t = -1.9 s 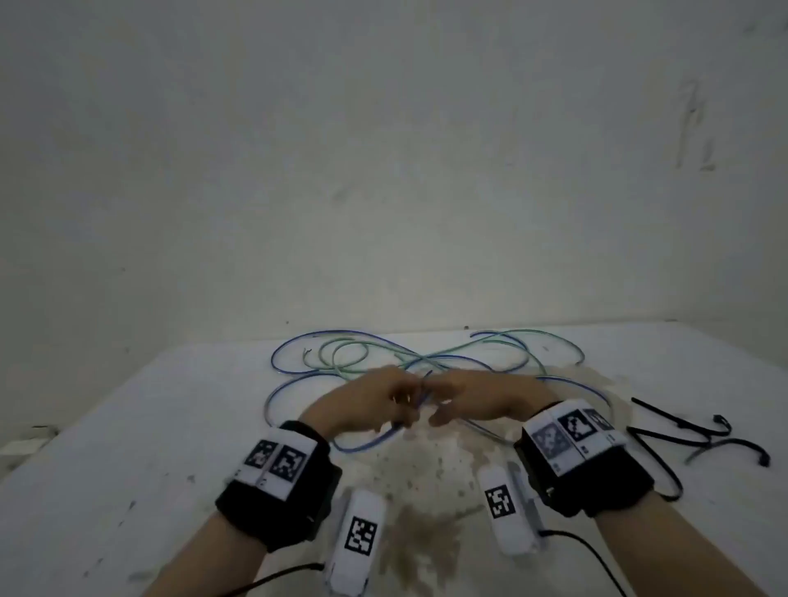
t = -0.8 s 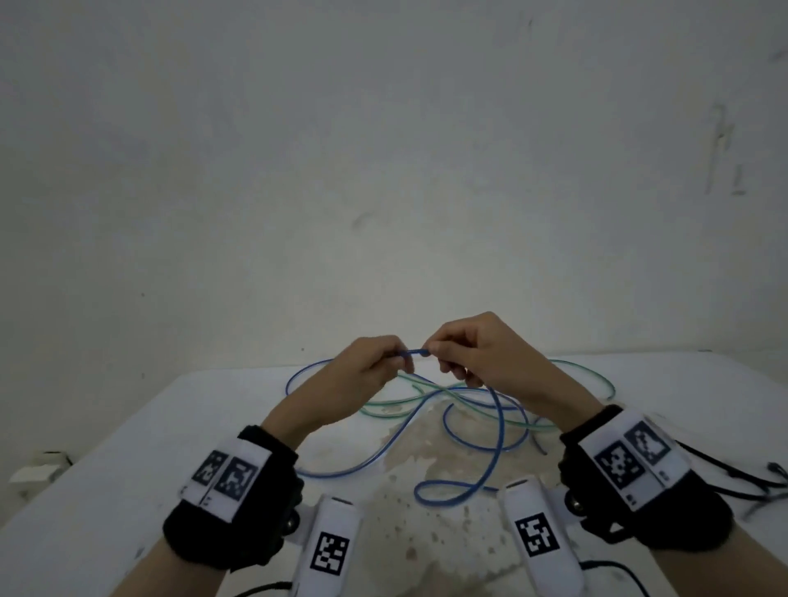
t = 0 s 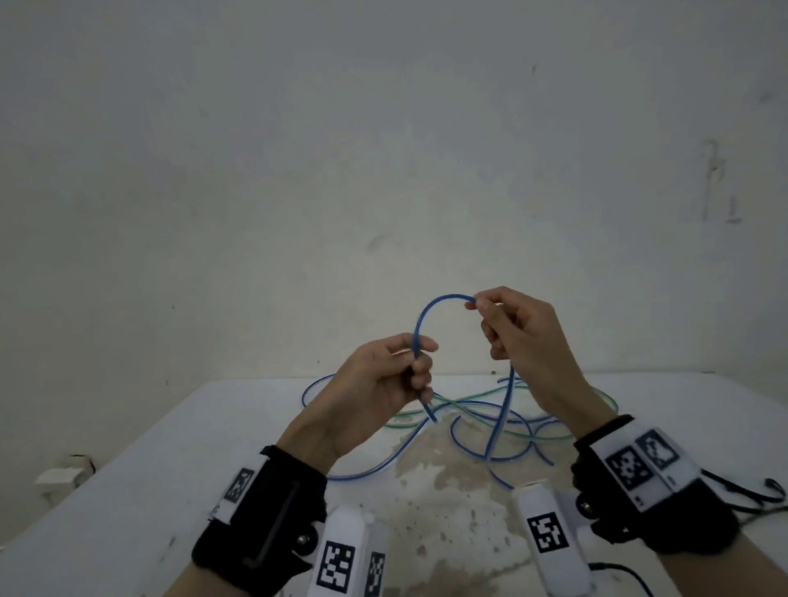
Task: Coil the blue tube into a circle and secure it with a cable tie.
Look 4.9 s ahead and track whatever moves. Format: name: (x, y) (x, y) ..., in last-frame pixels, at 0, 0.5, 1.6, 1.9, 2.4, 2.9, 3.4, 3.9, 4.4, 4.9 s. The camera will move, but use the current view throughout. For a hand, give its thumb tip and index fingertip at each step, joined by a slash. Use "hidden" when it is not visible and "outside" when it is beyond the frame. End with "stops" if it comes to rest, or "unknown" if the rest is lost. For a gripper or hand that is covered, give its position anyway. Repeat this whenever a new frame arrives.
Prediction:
blue tube: (492, 338) (433, 359) (422, 358) (419, 386) (420, 377) (418, 374) (425, 375) (439, 365) (434, 370) (404, 365)
left hand: (414, 354)/(431, 347) (403, 333)/(408, 332) (379, 330)/(403, 335) (422, 336)/(425, 349) (402, 325)/(413, 350) (394, 332)/(401, 358) (394, 347)/(416, 369) (409, 338)/(425, 361) (402, 346)/(425, 356) (365, 342)/(382, 356)
right hand: (483, 298)/(467, 312) (439, 338)/(418, 350) (440, 339)/(419, 333) (422, 353)/(416, 371) (427, 340)/(418, 354) (429, 343)/(426, 363) (442, 342)/(436, 366) (458, 320)/(448, 342) (453, 327)/(442, 352) (441, 347)/(419, 367)

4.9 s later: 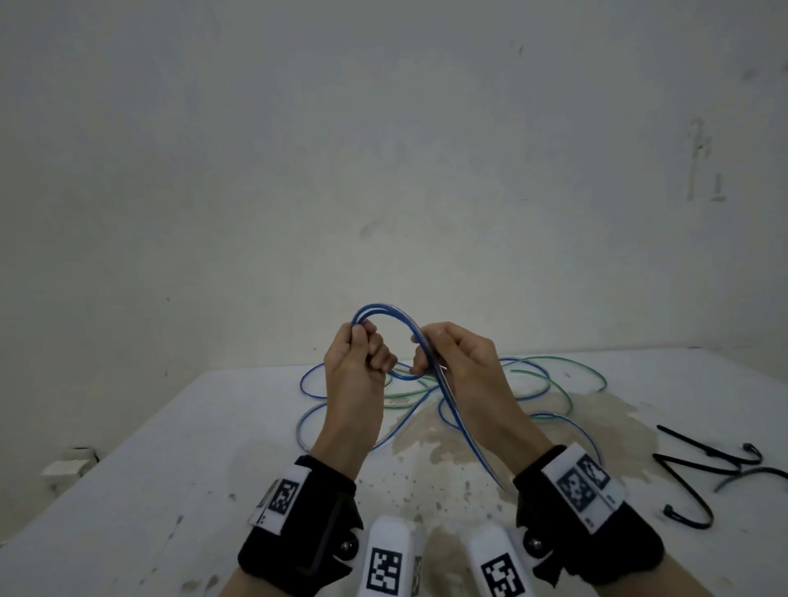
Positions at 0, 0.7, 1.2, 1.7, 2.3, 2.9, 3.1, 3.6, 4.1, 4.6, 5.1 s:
blue tube: (396, 343) (398, 338) (404, 338) (400, 354) (394, 338) (419, 349) (420, 378) (408, 351) (423, 400) (427, 389) (403, 348)
left hand: (358, 324)/(375, 336) (355, 325)/(368, 335) (386, 346)/(384, 326) (359, 333)/(373, 348) (353, 324)/(365, 329) (384, 329)/(404, 345) (402, 326)/(409, 355) (372, 317)/(383, 340) (431, 342)/(424, 387) (401, 346)/(422, 381) (362, 308)/(363, 338)
right hand: (431, 325)/(410, 345) (428, 330)/(413, 348) (434, 318)/(423, 333) (418, 338)/(408, 359) (427, 328)/(404, 353) (443, 309)/(444, 340) (426, 327)/(432, 361) (434, 336)/(423, 369) (419, 364)/(440, 394) (439, 347)/(443, 377) (455, 336)/(443, 362)

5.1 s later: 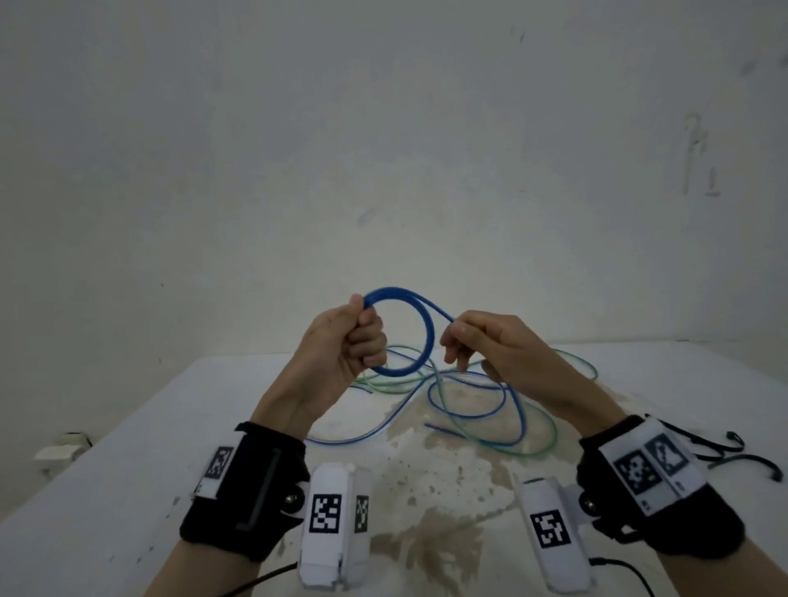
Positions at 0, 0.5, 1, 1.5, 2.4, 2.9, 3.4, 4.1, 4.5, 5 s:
blue tube: (401, 332) (405, 325) (413, 363) (388, 326) (403, 345) (415, 390) (415, 364) (418, 351) (414, 350) (412, 332)
left hand: (361, 292)/(362, 322) (357, 311)/(373, 336) (402, 304)/(399, 346) (339, 293)/(350, 330) (361, 296)/(366, 334) (410, 326)/(412, 375) (392, 318)/(400, 356) (386, 286)/(390, 334) (397, 304)/(381, 340) (376, 288)/(366, 326)
right hand: (453, 321)/(441, 347) (443, 311)/(430, 328) (427, 312)/(428, 346) (431, 315)/(410, 337) (437, 321)/(414, 342) (414, 333)/(424, 370) (434, 318)/(424, 345) (453, 309)/(432, 338) (449, 308)/(429, 337) (428, 324)/(422, 333)

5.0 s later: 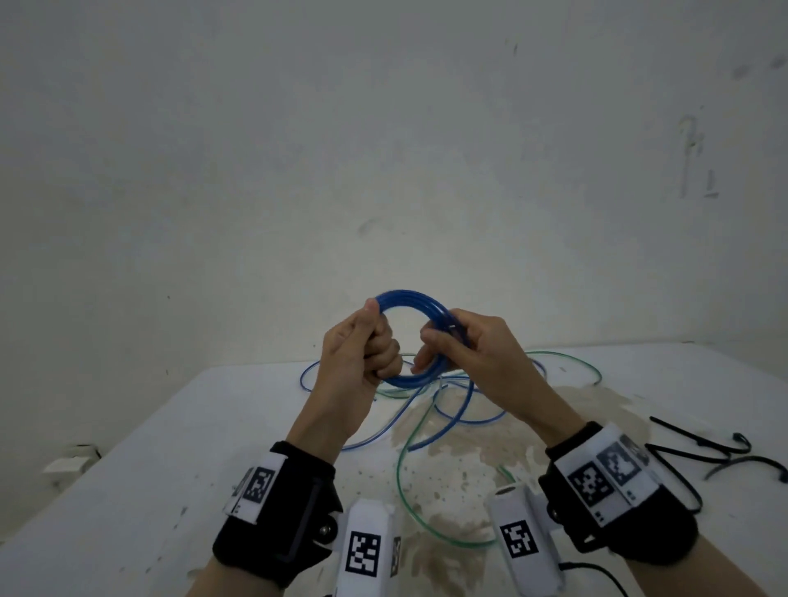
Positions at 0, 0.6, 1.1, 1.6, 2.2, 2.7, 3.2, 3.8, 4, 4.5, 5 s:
blue tube: (411, 340) (404, 344) (402, 347) (423, 366) (405, 362) (413, 374) (404, 366) (409, 366) (410, 366) (429, 391) (426, 389)
left hand: (375, 297)/(366, 335) (359, 315)/(359, 355) (360, 328)/(369, 362) (385, 314)/(392, 354) (352, 321)/(373, 359) (377, 330)/(376, 367) (358, 334)/(365, 367) (353, 338)/(377, 368) (358, 336)/(377, 370) (389, 345)/(403, 383) (378, 353)/(396, 383)
right hand: (427, 332)/(421, 340) (440, 326)/(422, 350) (428, 335)/(427, 363) (445, 329)/(449, 355) (451, 343)/(415, 345) (440, 342)/(422, 358) (423, 359)/(421, 374) (420, 388)/(426, 383) (424, 391)/(424, 386) (469, 335)/(449, 346) (469, 370)/(434, 383)

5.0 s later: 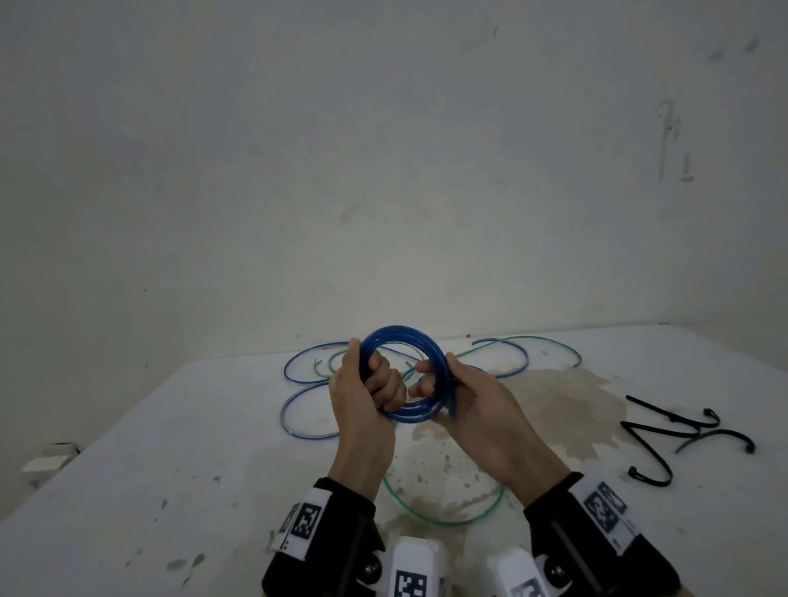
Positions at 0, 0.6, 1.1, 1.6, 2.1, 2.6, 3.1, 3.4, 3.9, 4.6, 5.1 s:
blue tube: (405, 374) (424, 380) (431, 373) (431, 371) (425, 367) (416, 355) (415, 361) (417, 362) (425, 363) (452, 374) (494, 375)
left hand: (356, 339)/(374, 369) (383, 344)/(409, 373) (398, 338)/(396, 370) (395, 336)/(402, 369) (377, 336)/(398, 364) (370, 332)/(394, 357) (369, 342)/(389, 367) (372, 345)/(394, 369) (382, 343)/(400, 369) (414, 327)/(428, 366) (453, 329)/(471, 368)
right hand: (447, 354)/(413, 368) (458, 341)/(449, 359) (460, 331)/(440, 352) (453, 332)/(443, 361) (451, 356)/(443, 378) (442, 373)/(431, 381) (450, 381)/(452, 395) (452, 369)/(449, 387) (467, 359)/(457, 369) (475, 351)/(520, 316) (533, 344)/(514, 349)

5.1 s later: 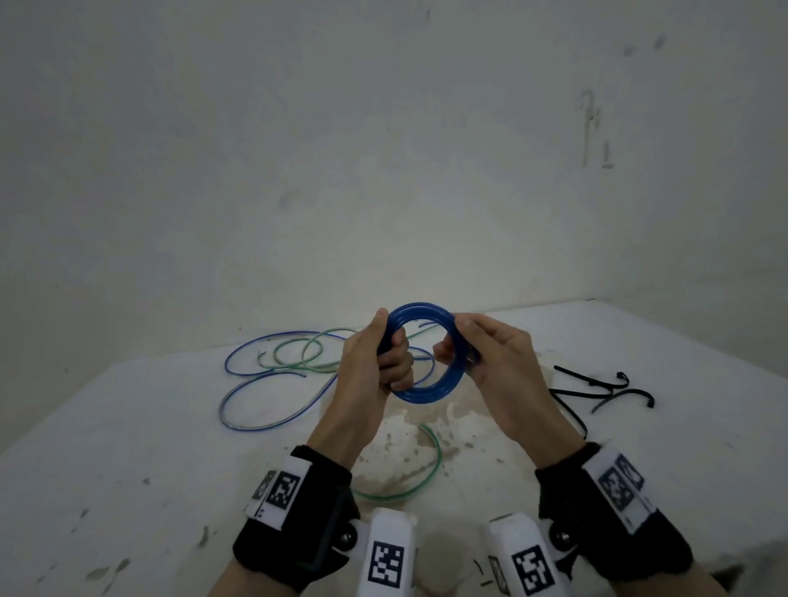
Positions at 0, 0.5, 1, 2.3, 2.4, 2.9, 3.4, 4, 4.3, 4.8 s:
blue tube: (422, 352) (425, 361) (428, 392) (422, 388) (417, 381) (421, 372) (405, 365) (385, 368) (390, 381) (390, 379)
black cable tie: (574, 416) hidden hidden (513, 331) (507, 311) (415, 320) (388, 322) (357, 332) (375, 331) (369, 329)
left hand: (383, 310)/(398, 346) (382, 321)/(400, 352) (395, 334)/(419, 379) (384, 347)/(388, 379) (378, 343)/(383, 374) (381, 324)/(398, 362) (381, 321)/(395, 343) (359, 325)/(373, 330) (365, 325)/(386, 334) (360, 333)/(384, 315)
right hand: (458, 320)/(441, 326) (470, 341)/(440, 345) (453, 350)/(428, 362) (513, 343)/(520, 351) (511, 298)/(508, 304) (415, 325)/(421, 321) (403, 312)/(402, 313) (395, 307)/(389, 322) (406, 305)/(394, 311) (397, 309)/(386, 315)

